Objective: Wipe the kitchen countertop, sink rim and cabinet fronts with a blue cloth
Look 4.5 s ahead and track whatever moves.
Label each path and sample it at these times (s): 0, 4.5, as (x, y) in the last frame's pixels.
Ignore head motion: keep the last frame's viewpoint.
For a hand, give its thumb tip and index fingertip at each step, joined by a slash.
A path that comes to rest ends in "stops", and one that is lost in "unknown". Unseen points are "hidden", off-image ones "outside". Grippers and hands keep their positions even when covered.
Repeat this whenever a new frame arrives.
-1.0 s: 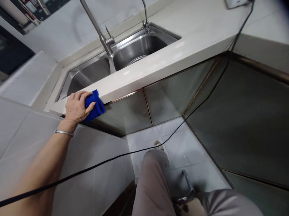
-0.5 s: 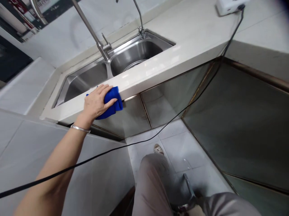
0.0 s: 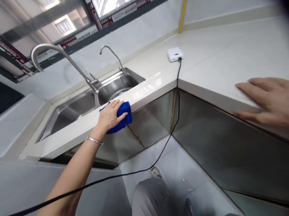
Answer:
blue cloth: (120, 117) (108, 135)
left hand: (126, 113)/(123, 101) (97, 131)/(99, 133)
right hand: (232, 110)/(234, 90) (229, 105)/(229, 90)

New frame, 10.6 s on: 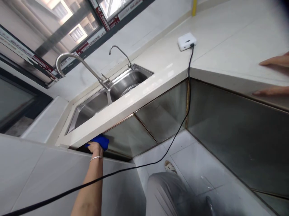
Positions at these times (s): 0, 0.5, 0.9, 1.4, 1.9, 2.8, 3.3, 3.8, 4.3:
blue cloth: hidden hidden (130, 128) (139, 134) (151, 134) (175, 99) (168, 96) (159, 102) (141, 114)

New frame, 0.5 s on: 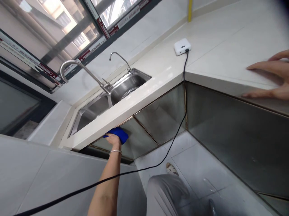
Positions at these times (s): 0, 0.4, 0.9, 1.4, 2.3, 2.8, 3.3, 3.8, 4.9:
blue cloth: hidden (131, 130) (139, 136) (150, 136) (172, 102) (166, 99) (158, 105) (141, 116) (148, 110)

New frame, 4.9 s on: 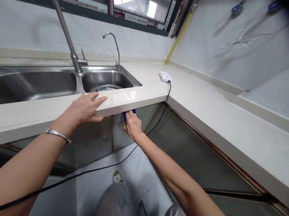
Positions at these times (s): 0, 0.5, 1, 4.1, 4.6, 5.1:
blue cloth: (129, 114) (134, 114) (150, 111) (117, 120) (144, 112) (153, 109)
right hand: (127, 123)/(125, 115) (134, 122)/(128, 115) (155, 112)/(158, 107) (117, 127)/(116, 115) (145, 116)/(145, 105) (152, 112)/(158, 102)

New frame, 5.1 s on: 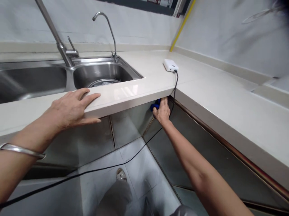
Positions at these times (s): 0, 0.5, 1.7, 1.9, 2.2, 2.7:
blue cloth: (156, 105) (128, 114) (101, 123) (108, 126) (119, 123) (113, 128)
right hand: (156, 108)/(162, 96) (125, 122)/(130, 107) (100, 133)/(106, 118) (109, 130)/(107, 118) (122, 126)/(121, 112) (113, 126)/(118, 113)

